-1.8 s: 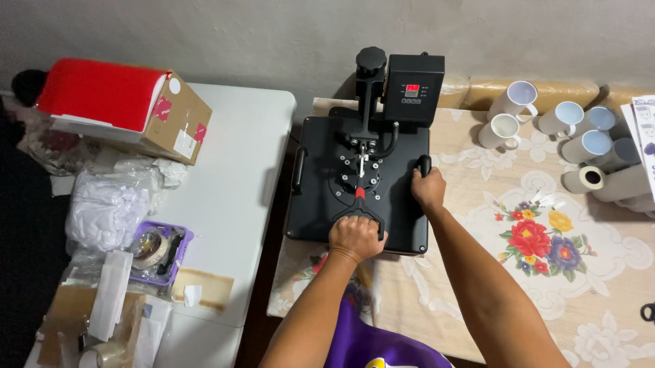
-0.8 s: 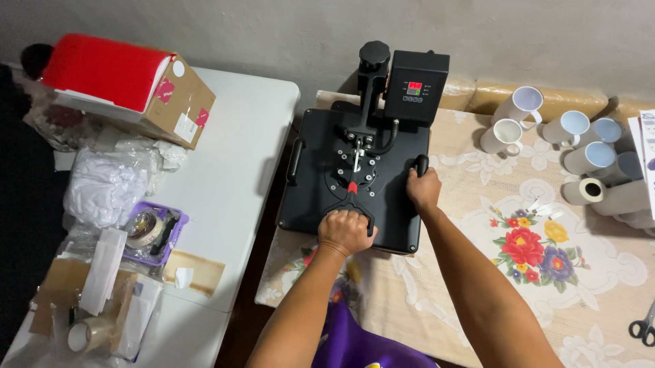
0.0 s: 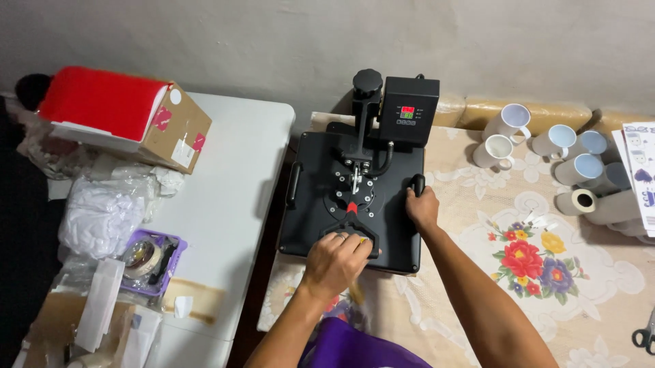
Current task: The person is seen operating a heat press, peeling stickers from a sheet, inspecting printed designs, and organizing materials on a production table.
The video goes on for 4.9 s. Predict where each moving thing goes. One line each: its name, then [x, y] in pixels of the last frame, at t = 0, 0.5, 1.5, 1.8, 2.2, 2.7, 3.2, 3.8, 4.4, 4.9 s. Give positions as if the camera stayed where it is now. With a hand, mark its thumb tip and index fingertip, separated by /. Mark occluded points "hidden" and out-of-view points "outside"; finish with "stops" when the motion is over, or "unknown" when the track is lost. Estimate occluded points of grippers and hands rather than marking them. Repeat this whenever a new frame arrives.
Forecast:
black heat press: [355, 192] [357, 189] [343, 185] [318, 167] [302, 139] [299, 123] stops
brown teflon sheet: hidden hidden [374, 162] [374, 162] [374, 162] [374, 162] [354, 184] [345, 196] [386, 233] [476, 320]
left hand: [367, 250]/[365, 246] [392, 176]/[380, 155] [381, 220]/[387, 196] [335, 232]/[338, 212] [285, 200]/[289, 190] [267, 162]/[269, 167] [266, 167]/[269, 161] [283, 243]/[278, 240] [283, 266]/[277, 267] outside
right hand: [410, 188]/[417, 195] [411, 190]/[417, 199] [385, 208]/[396, 212] [329, 231]/[340, 214] [348, 246]/[343, 236] [420, 260]/[428, 260] [415, 267]/[415, 268] [417, 245]/[413, 248] [457, 239]/[452, 245] [563, 354]/[557, 361]

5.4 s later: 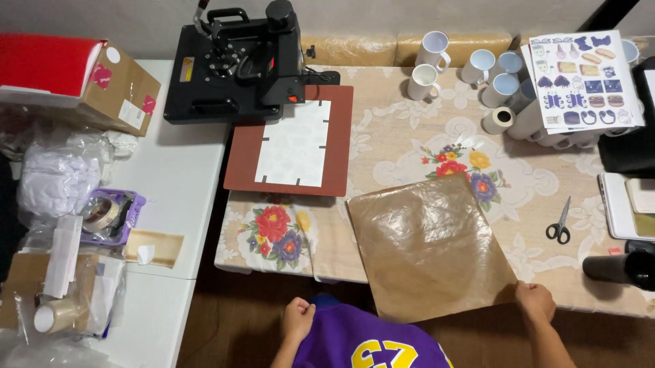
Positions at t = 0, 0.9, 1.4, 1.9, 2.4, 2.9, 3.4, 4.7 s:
taped white transfer paper: [294, 143] [294, 143] [263, 127] [277, 135] [292, 141] [304, 149] [329, 145] [322, 141]
left hand: [314, 304]/[309, 308] [260, 203]/[258, 203] [258, 180]/[260, 183] [259, 178]/[260, 188] [268, 178]/[273, 189] [265, 178]/[259, 182] [360, 245]/[352, 249] [371, 156]/[369, 144]
right hand: [523, 283]/[519, 292] [336, 216]/[339, 218] [334, 187]/[334, 193] [331, 184]/[330, 191] [321, 187]/[328, 185] [367, 187]/[380, 183] [407, 182]/[415, 180] [378, 155]/[383, 150]

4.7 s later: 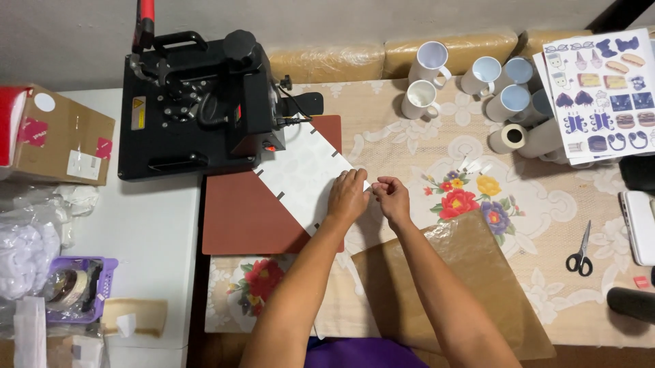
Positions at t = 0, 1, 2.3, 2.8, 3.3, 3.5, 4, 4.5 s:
taped white transfer paper: [309, 176] [308, 174] [305, 173] [311, 172] [327, 174] [328, 186] [320, 185] [303, 181]
glossy colorful sticker sheet: hidden hidden [356, 184] [357, 194] [359, 200] stops
left hand: [366, 194]/[363, 182] [368, 188]/[373, 180] [346, 187]/[334, 175] [329, 187]/[315, 177] [311, 182]/[298, 170] [309, 166]/[298, 153] [298, 162]/[287, 147] [279, 158]/[267, 143]
right hand: [373, 186]/[378, 179] [372, 188]/[375, 181] [373, 190]/[379, 181] [390, 197]/[395, 189] [413, 210]/[419, 201] [417, 214]/[422, 206] [420, 221]/[423, 212] [422, 226]/[425, 217]

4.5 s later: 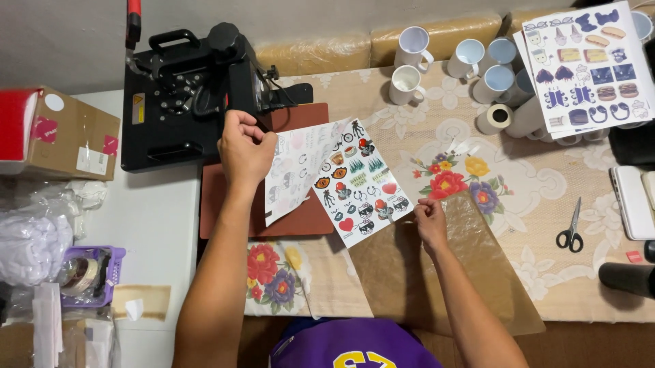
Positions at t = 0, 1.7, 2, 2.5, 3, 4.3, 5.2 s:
taped white transfer paper: [295, 166] [306, 74] [308, 69] [348, 93] [373, 113] [460, 153] [441, 181]
left hand: [266, 140]/[254, 125] outside outside [355, 20]/outside [354, 46]/[379, 16] [374, 157]/[372, 139] [387, 177]/[389, 170]
right hand: [416, 209]/[419, 200] [411, 217]/[408, 210] [410, 215]/[407, 210] [398, 167]/[408, 144] [400, 174]/[407, 155] [470, 183]/[478, 177] [477, 188]/[478, 169]

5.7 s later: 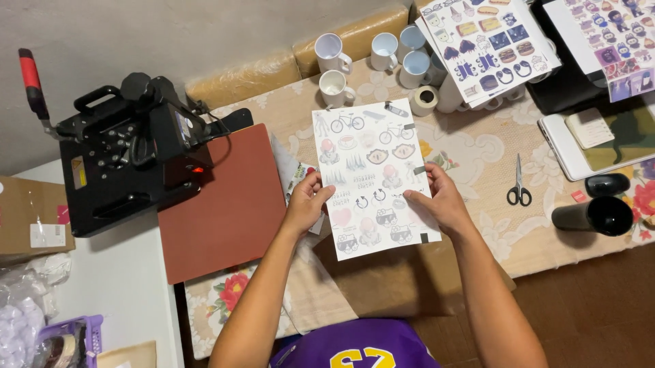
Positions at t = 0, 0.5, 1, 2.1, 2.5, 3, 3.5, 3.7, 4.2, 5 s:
taped white transfer paper: [376, 179] [391, 169] [491, 126] [484, 165] [479, 154] stops
glossy colorful sticker sheet: [297, 184] [297, 184] [297, 184] [297, 184] [297, 184] [297, 184] [306, 189] [312, 187] [290, 213] [205, 278]
left hand: [331, 188]/[332, 181] [334, 193]/[330, 180] [315, 245]/[314, 237] [321, 260]/[321, 255] [321, 263]/[321, 258] [313, 251]/[305, 248] [293, 183]/[288, 185] [286, 177]/[284, 180] [252, 204]/[254, 205] [157, 267]/[160, 269]
right hand: [405, 193]/[413, 168] [419, 192]/[430, 171] [496, 159]/[517, 145] [479, 188]/[502, 189] [473, 175]/[490, 177] [452, 186]/[475, 189] [382, 225]/[397, 215] [371, 221]/[385, 209] [349, 234]/[351, 206] [299, 288]/[303, 274]

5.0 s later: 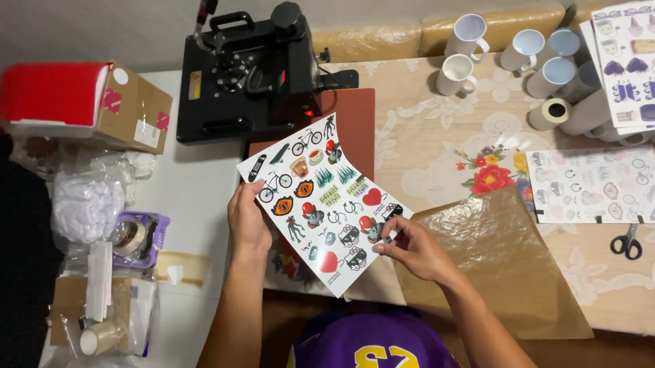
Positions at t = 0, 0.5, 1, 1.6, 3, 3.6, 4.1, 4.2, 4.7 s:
glossy colorful sticker sheet: [322, 202] [263, 224] [256, 228] [267, 259] [319, 242] [344, 251] [337, 244] [337, 244] [345, 247]
left hand: [259, 183]/[260, 186] [194, 212]/[199, 212] [171, 212]/[182, 201] [205, 217]/[218, 209] [250, 188]/[258, 168] [279, 193]/[287, 188] [275, 192]/[281, 195] [279, 192]/[286, 193] [290, 200]/[304, 198]
right hand: [375, 250]/[381, 238] [350, 256]/[353, 252] [339, 272]/[348, 270] [352, 232]/[361, 200] [393, 239]/[384, 230] [399, 231]/[391, 224] [435, 185]/[426, 190] [426, 185]/[422, 187] [380, 196]/[394, 191]

